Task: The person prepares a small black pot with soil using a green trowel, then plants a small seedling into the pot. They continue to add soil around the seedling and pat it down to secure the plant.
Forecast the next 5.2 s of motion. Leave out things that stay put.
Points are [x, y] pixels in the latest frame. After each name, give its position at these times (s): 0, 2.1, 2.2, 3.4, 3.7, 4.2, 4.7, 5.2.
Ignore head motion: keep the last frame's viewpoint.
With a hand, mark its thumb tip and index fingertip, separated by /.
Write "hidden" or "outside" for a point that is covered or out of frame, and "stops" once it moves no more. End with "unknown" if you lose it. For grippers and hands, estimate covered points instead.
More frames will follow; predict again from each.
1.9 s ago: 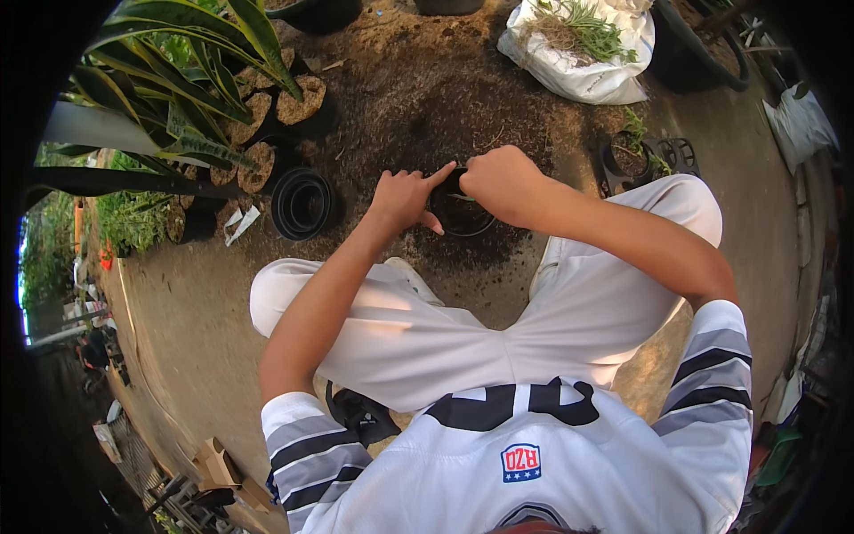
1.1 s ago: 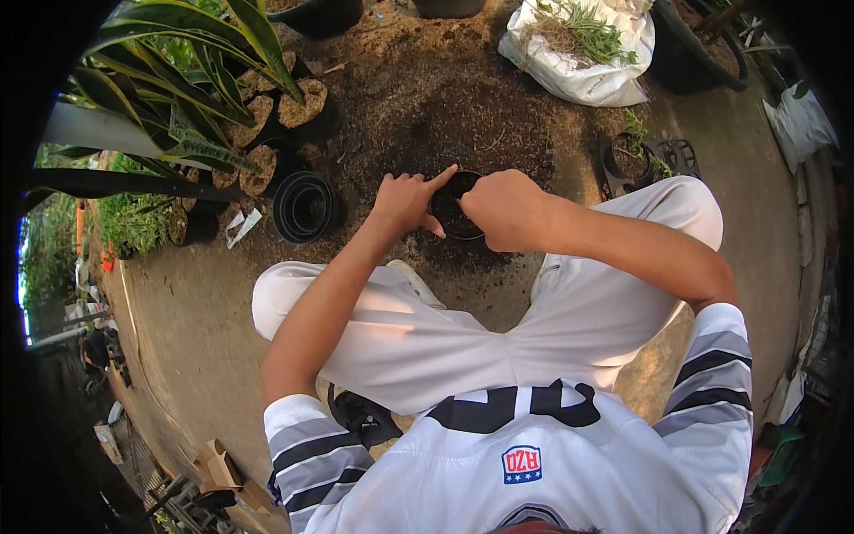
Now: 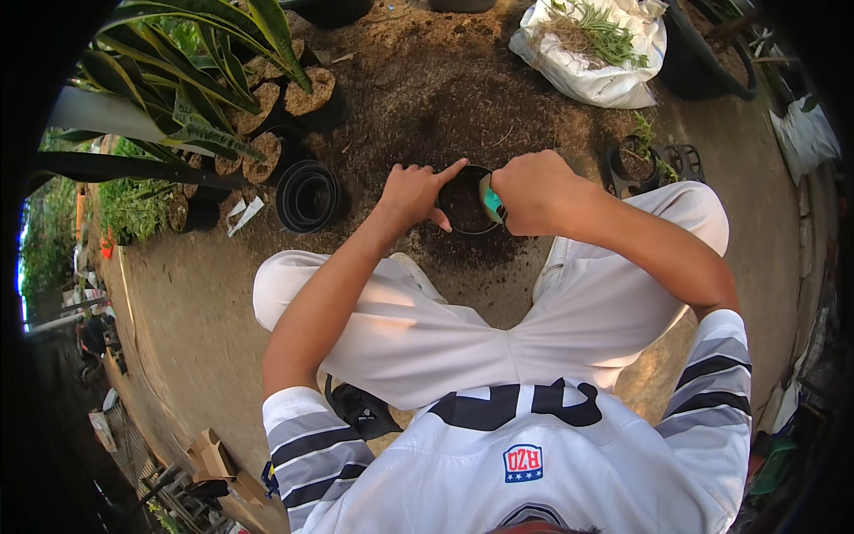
right hand: [527, 217]/[524, 206] [507, 213]/[507, 208] [507, 213]/[507, 207] [513, 201]/[503, 195] [508, 203]/[505, 197] [514, 204]/[513, 196] [512, 202]/[512, 196] [508, 202]/[503, 197]

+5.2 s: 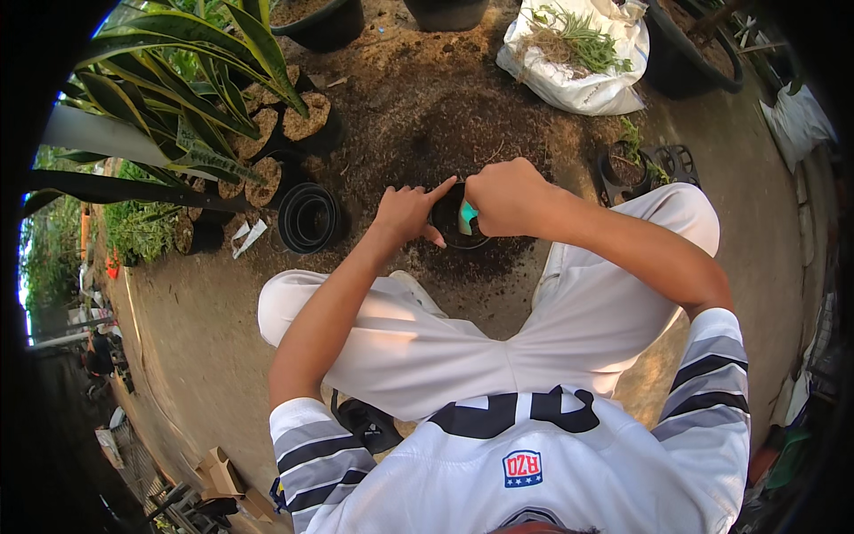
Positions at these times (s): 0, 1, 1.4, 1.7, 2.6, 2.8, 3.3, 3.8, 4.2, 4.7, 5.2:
small black pot with soil: [462, 216] [462, 216] [461, 215] [462, 216] [460, 217] [462, 218] [459, 218] [463, 217] [461, 218] [439, 216] [449, 210]
left hand: [438, 246]/[453, 177] [438, 247]/[452, 178] [439, 247]/[451, 179] [439, 248]/[451, 178] [438, 248]/[451, 177] [439, 248]/[451, 178] [438, 247]/[451, 178] [440, 247]/[453, 180] [439, 248]/[451, 179] [426, 242]/[445, 171] [408, 228]/[440, 170]
right hand: [495, 216]/[491, 212] [495, 217]/[495, 212] [495, 217]/[495, 210] [499, 216]/[497, 208] [486, 219]/[480, 213] [497, 216]/[495, 210] [486, 217]/[486, 210] [500, 224]/[498, 216] [494, 211]/[495, 206] [477, 225]/[470, 213] [432, 269]/[432, 263]

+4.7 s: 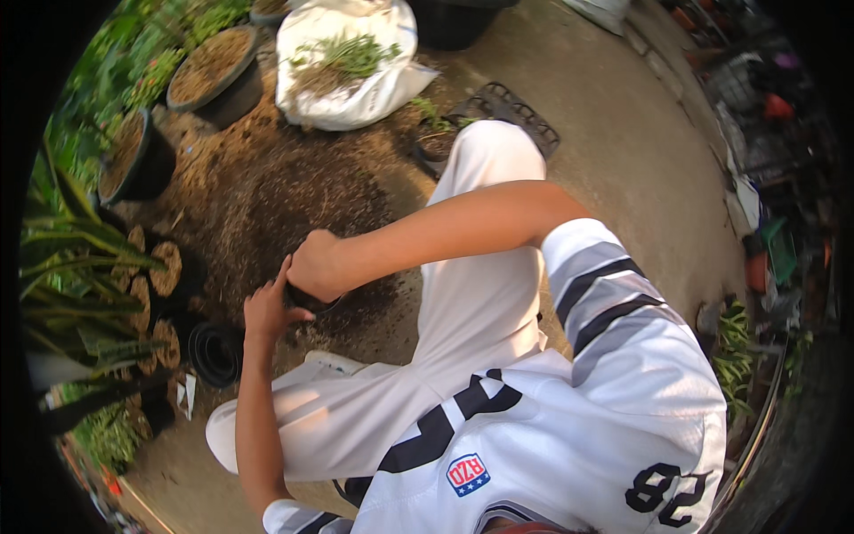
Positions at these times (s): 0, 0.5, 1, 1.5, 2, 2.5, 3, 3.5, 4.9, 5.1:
green hand trowel: [316, 289] [320, 296] [316, 303] [318, 303] [320, 303] [308, 263] [313, 222] [304, 216] [318, 272] [320, 276]
small black pot with soil: [306, 292] [318, 281] [297, 289] [306, 286] [316, 284] [330, 274] hidden hidden [319, 284] [319, 286]
left hand: [309, 320]/[288, 252] [291, 316]/[285, 253] [284, 315]/[279, 256] [267, 323]/[263, 297] [299, 324]/[294, 250] [319, 279]/[310, 236] [326, 234]/[313, 224] [297, 229]/[277, 219] [356, 298]/[285, 274] [363, 306]/[325, 306]
right hand: [329, 287]/[320, 279] [319, 343]/[317, 338] [314, 351]/[314, 346] [285, 360]/[297, 339] [324, 346]/[322, 344] [310, 252]/[312, 241] [312, 210]/[309, 207] [302, 213]/[297, 211] [330, 253]/[324, 254] [335, 257]/[329, 257]

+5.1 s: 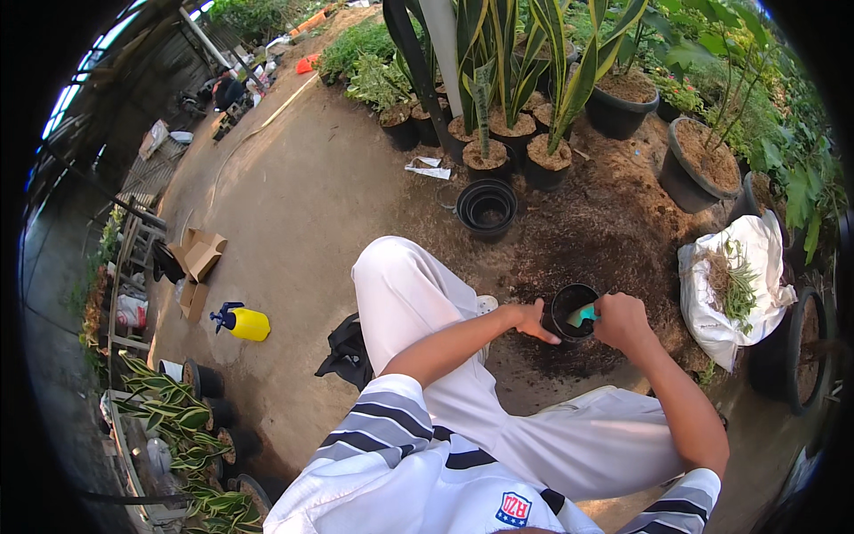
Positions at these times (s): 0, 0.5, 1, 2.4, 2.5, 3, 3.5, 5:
red plastic stool: hidden hidden [503, 442] [513, 380] stops
left hand: [552, 349]/[540, 311] [513, 432]/[506, 413] [507, 438]/[493, 424] [539, 316]/[596, 290] [538, 322]/[597, 296] stops
right hand: [603, 324]/[602, 318] [608, 326]/[606, 317] [616, 325]/[613, 316] [600, 336]/[600, 331] [600, 338]/[600, 333] [612, 329]/[609, 321] [611, 336]/[611, 334] [605, 339]/[604, 331]

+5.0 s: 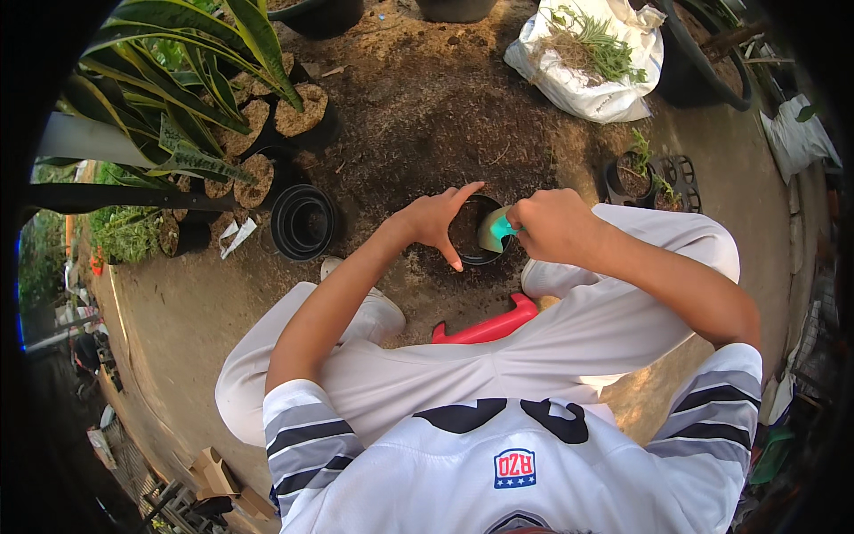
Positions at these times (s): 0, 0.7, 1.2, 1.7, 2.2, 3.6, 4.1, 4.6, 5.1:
green hand trowel: [500, 228] [505, 231] [502, 231] [507, 222] [508, 229] [510, 224] [506, 223] [509, 221] [541, 162]
left hand: [455, 271]/[480, 187] [446, 271]/[432, 235] [490, 332]/[488, 331] [485, 333]/[491, 328] [478, 325]/[483, 323] [467, 234]/[464, 177] [453, 270]/[484, 192] [472, 278]/[495, 197] [469, 275]/[454, 217]
right hand: [530, 236]/[521, 227] [535, 246]/[533, 240] [536, 255]/[534, 247] [539, 240]/[538, 235] [538, 245]/[538, 242] [539, 229]/[531, 222] [542, 233]/[534, 225] [549, 231]/[537, 221] [586, 167]/[577, 161]

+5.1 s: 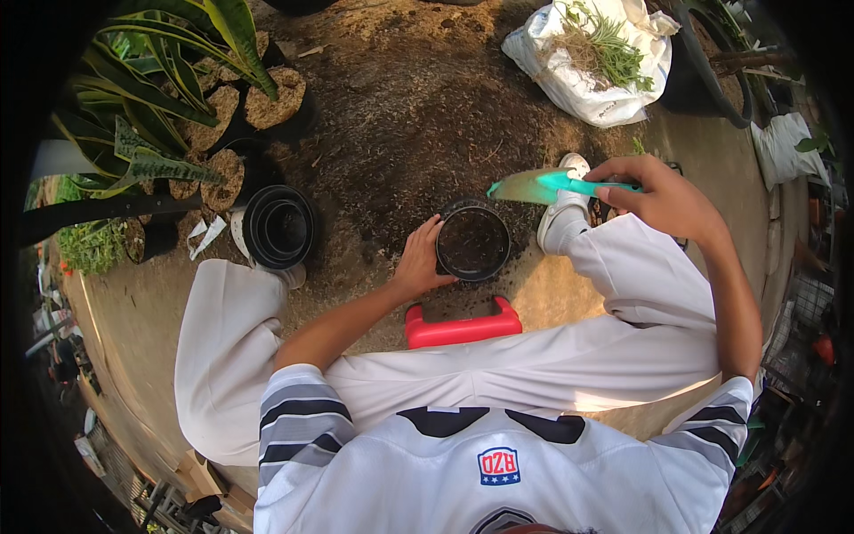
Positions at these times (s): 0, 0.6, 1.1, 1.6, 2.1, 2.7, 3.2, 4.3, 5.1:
green hand trowel: [552, 184] [559, 192] [558, 224] [525, 232] [535, 183] [527, 252] [526, 233] [499, 221] [525, 169]
small black pot with soil: [472, 243] [471, 241] [471, 212] [462, 215] [458, 215] [465, 212] [474, 208] [468, 186] [458, 192]
left hand: [456, 278]/[443, 220] [460, 254]/[452, 212] [455, 231]/[450, 182] [450, 231]/[448, 193] [449, 233]/[449, 198] [434, 239]/[434, 186] [467, 244]/[443, 181] [457, 226]/[445, 164] [395, 160]/[382, 160]
right hand: [602, 198]/[590, 186] [594, 202]/[586, 194] [578, 231]/[571, 233] [551, 222]/[541, 219] [573, 186]/[565, 186] [541, 247]/[554, 253] [538, 225]/[551, 237] [512, 211]/[523, 220] [586, 181]/[586, 169]

